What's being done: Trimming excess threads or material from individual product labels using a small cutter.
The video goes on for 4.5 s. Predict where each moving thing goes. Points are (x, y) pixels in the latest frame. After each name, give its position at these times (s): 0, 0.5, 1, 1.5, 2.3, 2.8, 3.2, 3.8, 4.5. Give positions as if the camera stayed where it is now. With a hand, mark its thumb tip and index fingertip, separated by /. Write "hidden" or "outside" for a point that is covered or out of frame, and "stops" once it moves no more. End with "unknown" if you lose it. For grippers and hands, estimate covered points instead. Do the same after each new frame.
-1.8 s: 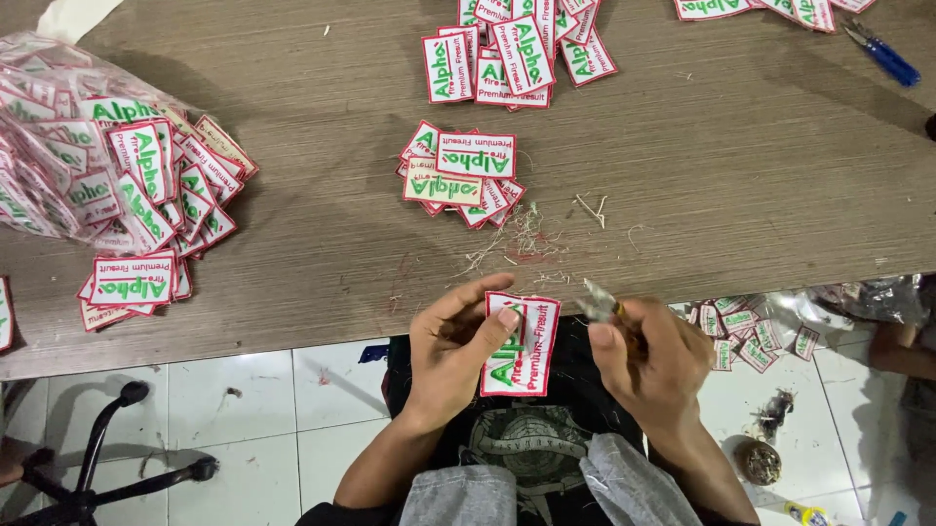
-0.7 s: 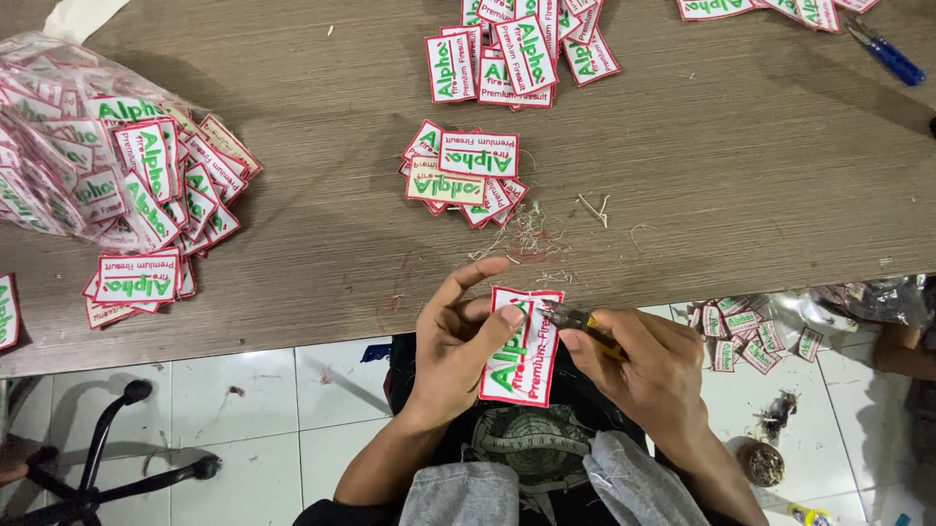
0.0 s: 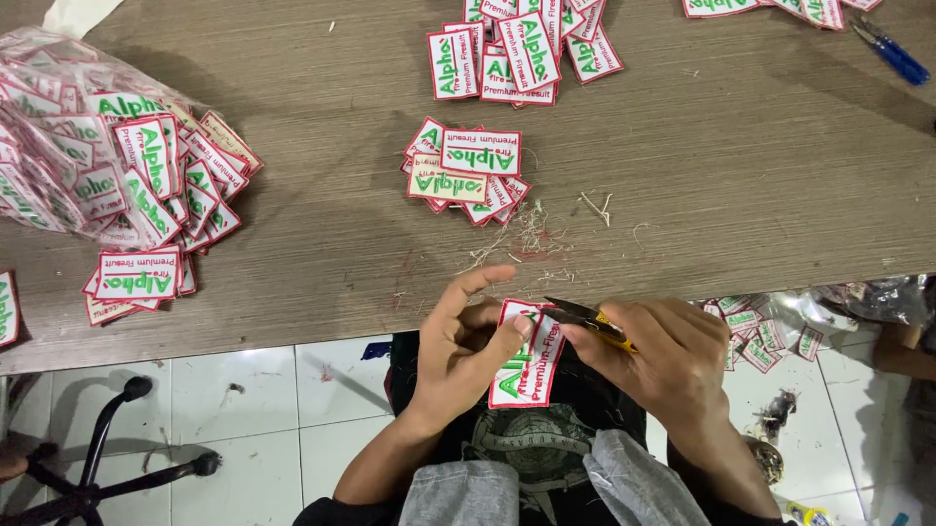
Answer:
red-bordered white Alpha label: (528, 354) (519, 365) (520, 358) (517, 364) (524, 366) (534, 361) (536, 328) (533, 322) (532, 314)
yellow-handled thread snips: (591, 321) (576, 324) (588, 331) (578, 331) (571, 327) (584, 305) (615, 303) (562, 324) (564, 315)
left hand: (523, 325)/(510, 276) (520, 338)/(510, 287) (522, 319)/(525, 303) (523, 323)/(514, 277) (524, 330)/(514, 274) (534, 330)/(527, 281) (511, 306)/(499, 274) (504, 300)/(509, 282) (502, 305)/(512, 295)
right hand: (570, 325)/(604, 315) (566, 333)/(591, 327) (576, 339)/(606, 338) (560, 340)/(594, 336) (561, 340)/(595, 343) (524, 359)/(564, 285) (608, 317)/(607, 290) (537, 330)/(568, 314) (541, 329)/(575, 313)

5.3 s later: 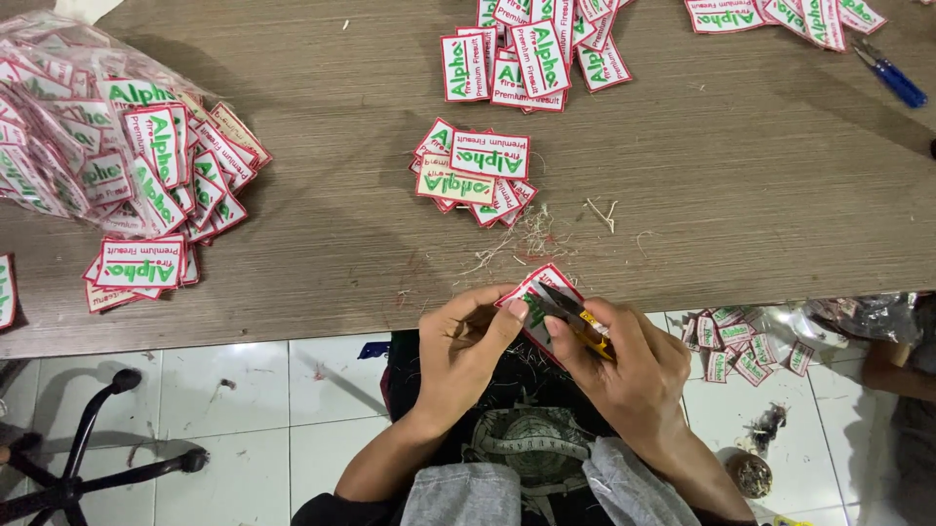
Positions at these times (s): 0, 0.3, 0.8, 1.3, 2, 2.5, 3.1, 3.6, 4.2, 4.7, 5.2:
red-bordered white Alpha label: (546, 313) (545, 314) (546, 313) (547, 310) (544, 320) (542, 325) (551, 331) (546, 339) (540, 338) (537, 322) (526, 343)
yellow-handled thread snips: (576, 317) (574, 318) (582, 316) (579, 318) (572, 313) (567, 316) (565, 313) (594, 319) (597, 303) (578, 301) (584, 293)
left hand: (520, 305)/(523, 295) (519, 310)/(527, 305) (524, 307)/(528, 298) (524, 309)/(527, 293) (522, 314)/(524, 299) (526, 312)/(525, 299) (527, 323)/(533, 309) (546, 345)/(529, 304) (498, 276)/(493, 230) (520, 304)/(520, 294) (520, 308)/(517, 298)
right hand: (552, 324)/(589, 311) (552, 331)/(583, 312) (557, 324)/(594, 314) (556, 321)/(591, 311) (563, 320)/(578, 320) (554, 324)/(572, 325) (553, 320)/(575, 324) (558, 319)/(564, 325) (562, 305)/(560, 314) (562, 298)/(583, 303) (571, 304)/(590, 284)

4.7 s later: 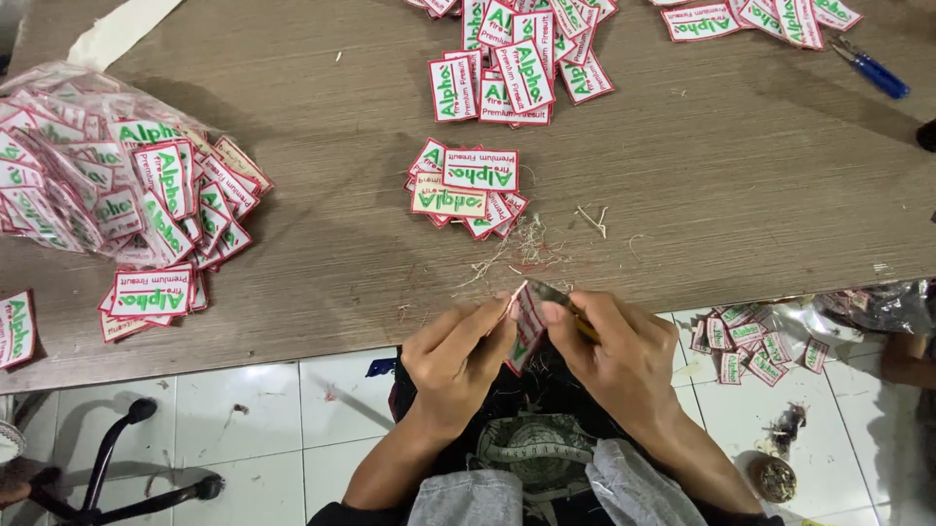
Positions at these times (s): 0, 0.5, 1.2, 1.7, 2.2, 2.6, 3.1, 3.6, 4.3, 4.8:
red-bordered white Alpha label: (524, 327) (515, 349) (510, 365) (506, 366) (522, 341) (535, 317) (559, 286) (511, 279) (509, 326) (516, 336)
yellow-handled thread snips: (565, 305) (568, 296) (552, 307) (553, 319) (591, 324) (613, 303) (644, 284) (583, 296) (541, 307) (538, 302)
left hand: (508, 311)/(505, 300) (508, 315)/(504, 306) (507, 320)/(520, 311) (502, 328)/(499, 277) (540, 351)/(517, 282) (538, 348)/(526, 318) (520, 315)/(521, 302) (488, 303)/(484, 285) (498, 318)/(495, 301) (501, 321)/(501, 308)
right hand: (548, 303)/(570, 307) (556, 308)/(574, 288) (553, 309)/(556, 291) (562, 318)/(564, 307) (550, 320)/(557, 335) (569, 292)/(574, 317) (600, 276)/(603, 296) (549, 289)/(556, 283) (527, 313)/(545, 291) (540, 313)/(552, 301)

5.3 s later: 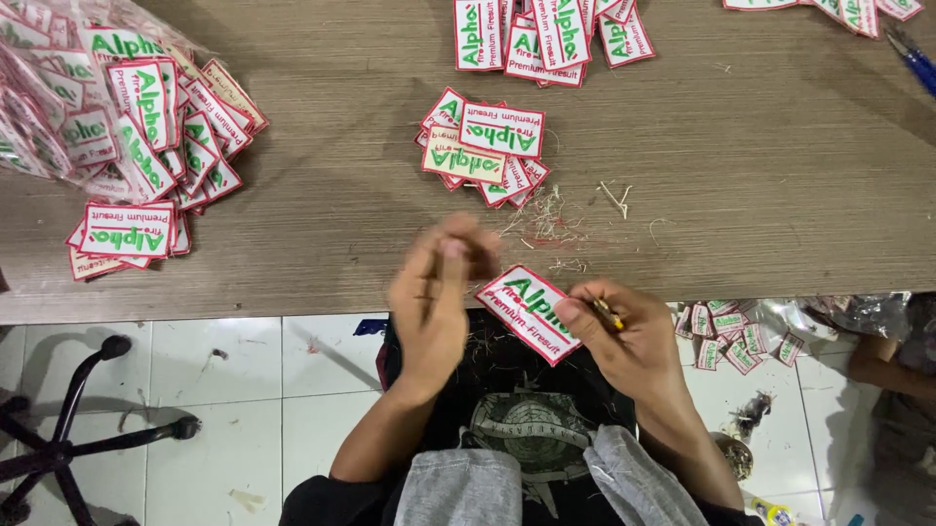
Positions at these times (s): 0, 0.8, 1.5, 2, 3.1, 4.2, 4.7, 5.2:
red-bordered white Alpha label: (532, 313) (547, 321) (529, 332) (528, 337) (528, 345) (533, 357) stops
yellow-handled thread snips: (605, 313) (594, 304) (617, 288) (583, 294) (587, 299) (580, 313) (614, 317) (606, 323)
left hand: (456, 246)/(479, 220) (534, 302)/(535, 281) (524, 305)/(535, 294) (530, 310)/(544, 305) (538, 324)/(546, 321) (545, 337)/(535, 348) (542, 326)/(539, 336) (532, 312)/(497, 350)
right hand: (565, 302)/(566, 316) (563, 298)/(556, 287) (585, 295)/(599, 255) (588, 289)/(585, 260) (579, 299)/(586, 269) (582, 324)/(603, 298) (595, 333)/(621, 304) (585, 340)/(617, 312)

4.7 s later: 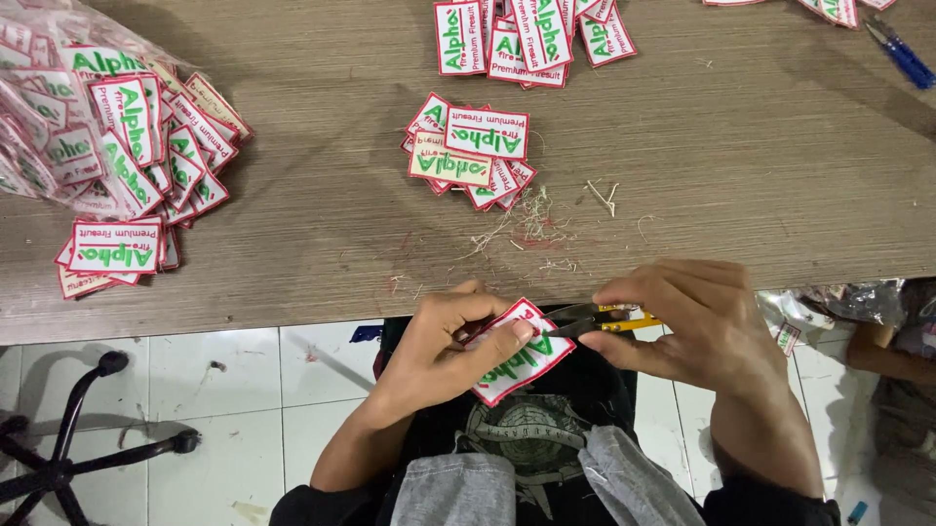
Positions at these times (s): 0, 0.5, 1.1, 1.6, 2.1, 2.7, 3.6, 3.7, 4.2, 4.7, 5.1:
red-bordered white Alpha label: (518, 352) (516, 359) (517, 339) (514, 334) (515, 322) (522, 329) (525, 331) (525, 331) (519, 337) (520, 337) (520, 352)
left hand: (528, 329)/(527, 339) (517, 317)/(484, 356) (512, 302)/(499, 338) (510, 297)/(482, 341) (497, 289)/(512, 300) (507, 301)/(520, 303) (512, 306)/(525, 290) (513, 307)/(526, 291) (532, 317)/(532, 290) (532, 321)/(532, 291) (538, 336)/(542, 302)
right hand: (581, 334)/(606, 305) (571, 342)/(602, 313) (581, 337)/(608, 309) (581, 331)/(603, 310) (588, 319)/(617, 301) (589, 315)/(623, 307) (590, 321)/(627, 317) (590, 318)/(628, 317) (586, 338)/(624, 330) (594, 321)/(629, 322) (585, 341)/(612, 312)

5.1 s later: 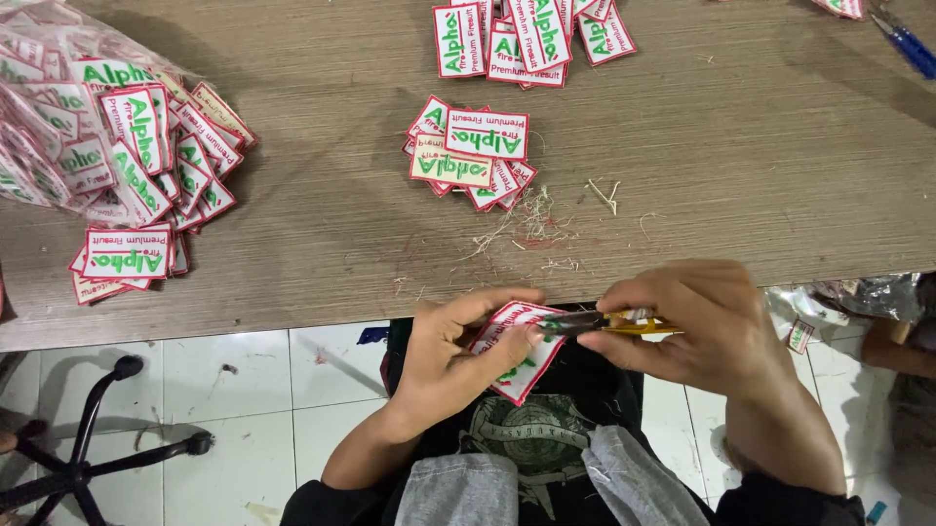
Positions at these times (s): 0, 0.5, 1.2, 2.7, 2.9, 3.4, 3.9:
red-bordered white Alpha label: (519, 351) (515, 339) (523, 334) (513, 283) (523, 291) (542, 272) (527, 281)
yellow-handled thread snips: (604, 321) (614, 314) (564, 364) (608, 265) (598, 265) (630, 244) (612, 254)
left hand: (536, 334)/(540, 301) (530, 320)/(530, 289) (544, 320)/(541, 290) (514, 256)/(521, 243) (469, 231)/(476, 224) (384, 212)/(389, 182) (521, 279)/(518, 261)
right hand: (583, 338)/(610, 310) (588, 316)/(621, 298) (574, 332)/(558, 320) (560, 266)/(560, 234) (564, 253)/(556, 264) (587, 237)/(583, 252) (557, 256)/(563, 256)

